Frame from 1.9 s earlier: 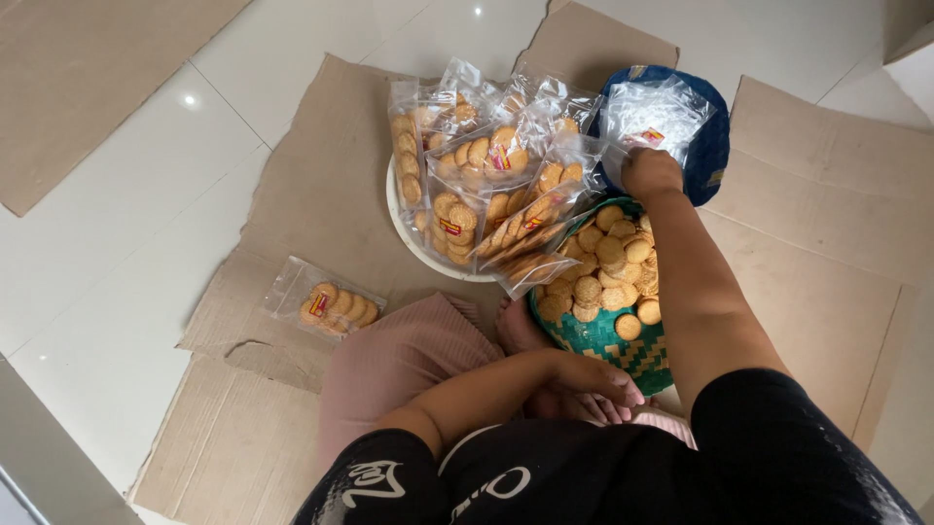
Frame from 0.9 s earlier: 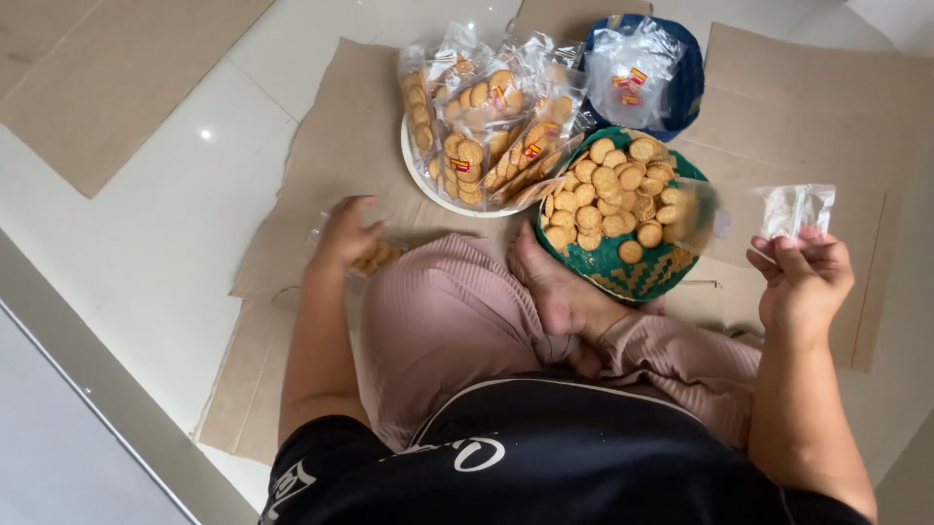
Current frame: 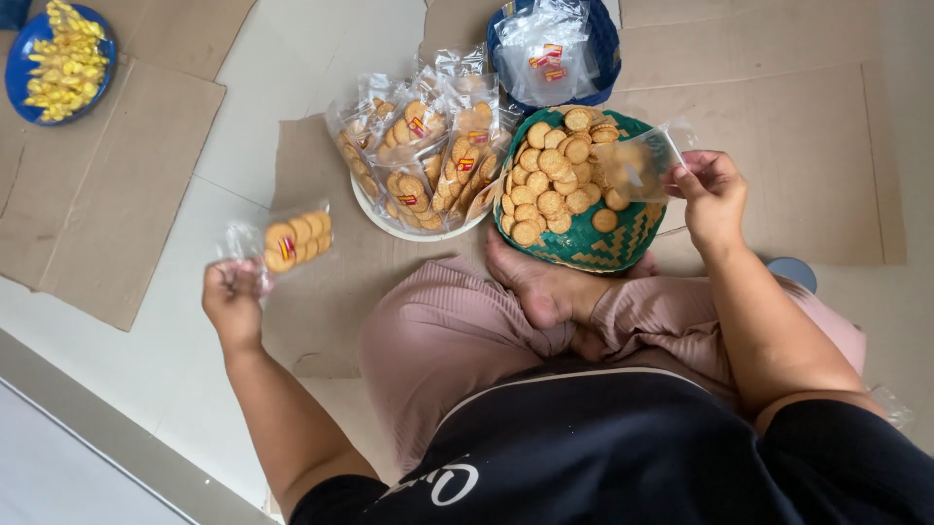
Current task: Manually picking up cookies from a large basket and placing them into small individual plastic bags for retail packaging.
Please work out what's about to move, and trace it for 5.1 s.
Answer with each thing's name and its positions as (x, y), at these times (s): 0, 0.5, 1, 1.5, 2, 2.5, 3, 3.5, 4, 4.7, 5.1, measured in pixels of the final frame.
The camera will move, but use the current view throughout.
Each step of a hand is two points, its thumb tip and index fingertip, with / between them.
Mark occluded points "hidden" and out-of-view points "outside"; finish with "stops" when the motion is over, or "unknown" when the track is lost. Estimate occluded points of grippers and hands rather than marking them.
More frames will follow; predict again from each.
clear plastic bag filled with cookies: (285, 244) (360, 93) (467, 77) stops
clear plastic bag with red label: (645, 160) (627, 162) (620, 164) (603, 170) (565, 267) (553, 301) (549, 284) (540, 290) (565, 270) (546, 230) (516, 212)
left hand: (243, 265)/(243, 262) (332, 129)/(329, 123) (370, 155)/(361, 139) (542, 240)/(540, 211) (559, 228)/(565, 185) (538, 211)/(564, 225) (516, 209)/(567, 224) (543, 209)/(572, 235) (561, 277)/(589, 244) (524, 214)/(549, 206) (481, 200)/(519, 190)
right hand: (680, 166)/(685, 158) (664, 166)/(666, 157) (655, 169)/(654, 158) (643, 172)/(649, 156) (575, 201)/(563, 199) (540, 247)/(546, 235) (566, 226)/(573, 209) (551, 269)/(567, 252) (614, 256)/(616, 250) (624, 189)/(626, 185) (595, 233)/(615, 227)

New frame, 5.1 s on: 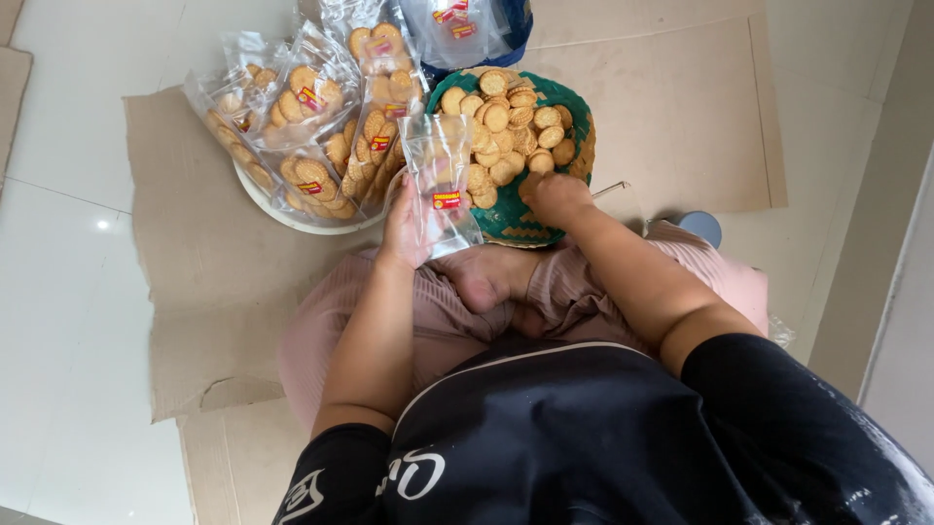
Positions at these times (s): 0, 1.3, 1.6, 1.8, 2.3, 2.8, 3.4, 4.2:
clear plastic bag with red label: (442, 185) (465, 193) (472, 200) (487, 213) (486, 214) (479, 208) (455, 208) (447, 179)
round golden cookie: (528, 190) hidden (528, 166) (550, 113) (513, 146) (481, 200) (457, 198) (435, 165)
left hand: (402, 175)/(443, 159) (431, 175)/(466, 168) (443, 177)/(477, 173) (457, 187)/(494, 188) (457, 189)/(496, 190) (449, 179)/(485, 181) (419, 178)/(461, 173) (403, 163)/(447, 160)
right hand: (524, 197)/(542, 189) (535, 191)/(539, 191) (533, 168)/(531, 165) (558, 119)/(567, 102) (517, 159)/(525, 140) (526, 155)/(525, 143) (530, 172)/(530, 164) (527, 175)/(533, 171)

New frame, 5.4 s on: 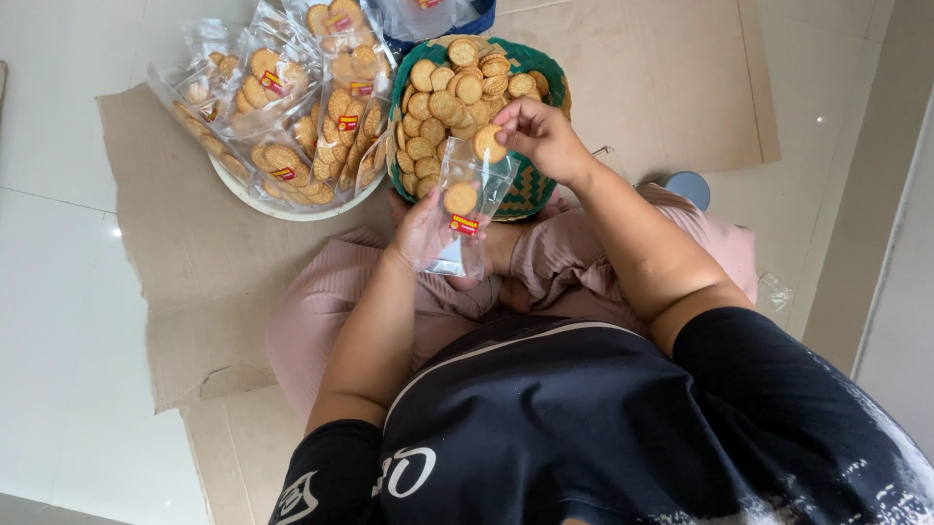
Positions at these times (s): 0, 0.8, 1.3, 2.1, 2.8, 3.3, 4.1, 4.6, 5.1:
clear plastic bag with red label: (467, 207) (470, 175) (452, 180) (483, 230) (482, 164) (464, 158) (459, 170) (458, 178) (453, 191)
round golden cookie: (460, 198) (455, 182) (449, 182) (475, 234) (442, 192) (422, 178) (425, 183) (431, 191) (437, 202)
round golden cookie: (492, 143) (468, 182) (462, 190) (488, 234) (453, 201) (432, 186) (433, 192) (436, 199) (442, 213)
left hand: (433, 188)/(474, 187) (453, 199)/(440, 196) (439, 191)/(436, 186) (467, 217)/(481, 203) (443, 197)/(443, 165) (410, 177)/(416, 163) (426, 174)/(427, 164) (420, 170)/(433, 173) (424, 174)/(440, 171)
right hand: (500, 138)/(497, 127) (503, 182)/(490, 164) (479, 190)/(467, 174) (517, 214)/(497, 210) (503, 133)/(505, 135) (522, 137)/(517, 125) (492, 169)/(503, 171) (478, 195)/(473, 183) (469, 199)/(462, 191)

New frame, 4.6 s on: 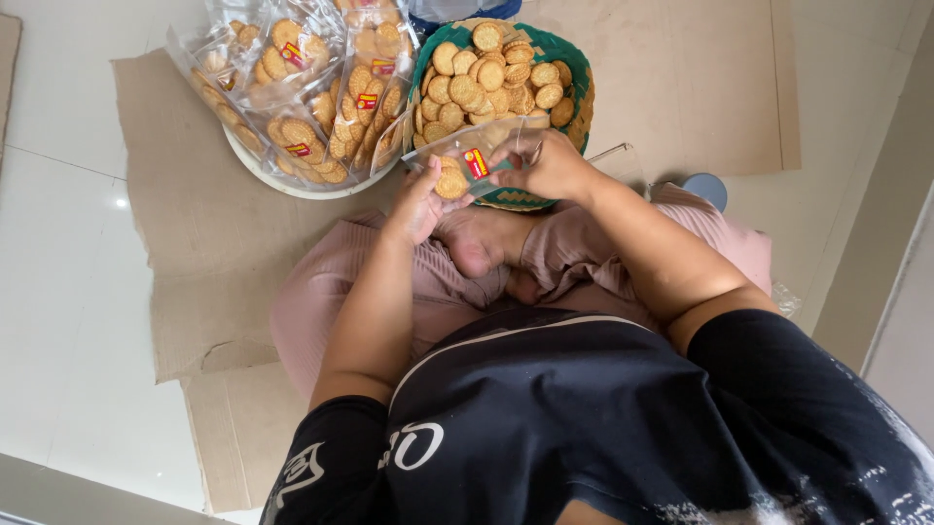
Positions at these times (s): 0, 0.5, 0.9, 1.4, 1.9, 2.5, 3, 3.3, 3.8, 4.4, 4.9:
clear plastic bag with red label: (474, 162) (469, 175) (478, 180) (477, 189) (478, 193) (479, 195) (480, 194) (482, 200) (487, 141) (476, 111) (469, 115)
round golden cookie: (447, 174) (452, 185) (457, 188) (455, 193) (455, 193) (454, 190) (446, 184) (449, 191) (440, 164) (422, 145) (420, 150)
round golden cookie: (451, 182) (456, 196) (461, 198) (458, 204) (459, 208) (460, 212) (460, 210) (462, 218) (457, 184) (443, 164) (439, 168)
left hand: (438, 152)/(450, 156) (441, 156)/(457, 155) (444, 161)/(464, 155) (431, 165)/(458, 157) (454, 173)/(466, 159) (461, 178)/(470, 158) (469, 183)/(474, 155) (472, 190)/(476, 161) (452, 176)/(449, 145) (434, 152)/(426, 132) (429, 154)/(425, 133)
right hand: (494, 181)/(489, 168) (484, 184)/(478, 176) (489, 200)/(482, 193) (494, 205)/(487, 194) (494, 213)/(497, 215) (498, 216)/(498, 213) (498, 217)/(487, 210) (506, 226)/(493, 219) (535, 128)/(526, 130) (476, 164)/(474, 135) (480, 145)/(482, 122)

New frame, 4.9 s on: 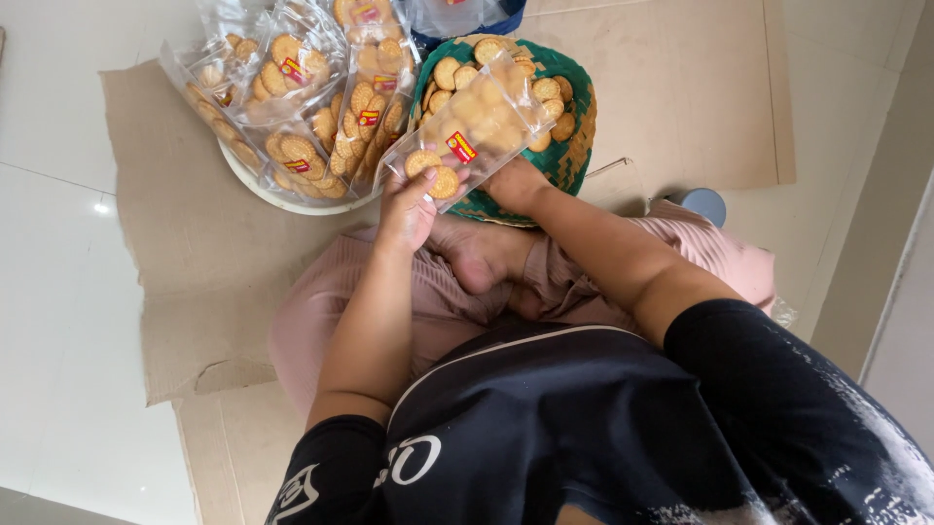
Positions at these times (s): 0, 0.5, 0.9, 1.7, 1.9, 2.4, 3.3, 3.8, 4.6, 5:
clear plastic bag with red label: (470, 131) (472, 134) (473, 141) (476, 154) (476, 157) (476, 161) (477, 162) (474, 168) (461, 149) (440, 129)
round golden cookie: (422, 165) (424, 163) (425, 163) (432, 168) (431, 169) (432, 170) (434, 172) (430, 182) (408, 178) (403, 177)
round golden cookie: (441, 182) (442, 180) (440, 183) (444, 190) (445, 191) (448, 194) (451, 196) (445, 206) (430, 200) (417, 194)
round golden cookie: hidden (547, 89) (555, 94) (469, 166) (468, 166) (469, 165) (468, 167) (464, 176) (433, 163) (410, 154)
left hand: (431, 169)/(427, 149) (435, 173)/(431, 144) (434, 175)/(431, 145) (447, 173)/(438, 151) (451, 175)/(439, 150) (458, 183)/(448, 158) (453, 177)/(449, 165) (448, 178)/(450, 162) (425, 177)/(432, 149) (391, 162)/(410, 147)
right hand: (479, 159)/(481, 137) (525, 114)/(536, 96) (576, 92)/(583, 81) (521, 160)/(511, 137) (517, 171)/(492, 147) (499, 172)/(490, 155) (493, 173)/(493, 158) (502, 179)/(491, 161) (534, 106)/(534, 107) (487, 200)/(479, 177)

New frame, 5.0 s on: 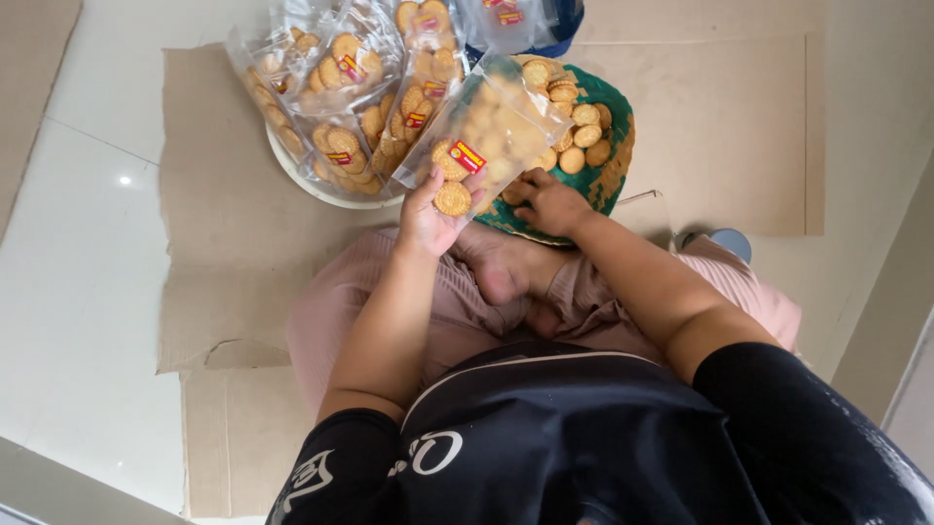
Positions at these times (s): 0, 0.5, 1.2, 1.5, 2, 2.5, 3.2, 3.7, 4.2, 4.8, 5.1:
clear plastic bag with red label: (483, 139) (490, 141) (495, 155) (489, 155) (500, 178) (502, 185) (512, 201) (512, 192) (513, 196) (516, 196) (510, 187)
round golden cookie: (442, 180) (437, 177) (440, 182) (436, 181) (445, 192) (449, 193) (464, 200) stops
round golden cookie: (452, 198) (462, 196) (461, 206) (456, 205) (461, 216) (463, 219) (476, 225) stops
round golden cookie: (451, 159) (463, 161) (469, 170) (464, 169) (475, 185) (478, 189) (494, 196) (497, 191) (497, 193) (500, 194) (492, 189)
round golden cookie: (514, 193) (514, 193) (551, 171) (571, 159) (616, 133) (568, 165) (530, 213) (526, 197) (509, 212) (504, 215) (500, 209)
left hand: (432, 165)/(451, 153) (451, 171)/(456, 153) (448, 176)/(455, 149) (444, 175)/(453, 151) (459, 193)/(470, 165) (462, 192)/(471, 168) (483, 199)/(489, 174) (488, 198)/(497, 174) (489, 195)/(495, 176) (495, 204)/(497, 177) (489, 197)/(487, 169)
right hand: (516, 213)/(510, 190) (518, 214)/(510, 198) (513, 214)/(508, 204) (523, 188)/(525, 184) (637, 142)/(636, 120) (584, 165)/(585, 148) (550, 215)/(537, 198) (547, 207)/(536, 180) (543, 214)/(529, 195) (548, 214)/(526, 187) (549, 201)/(526, 174)

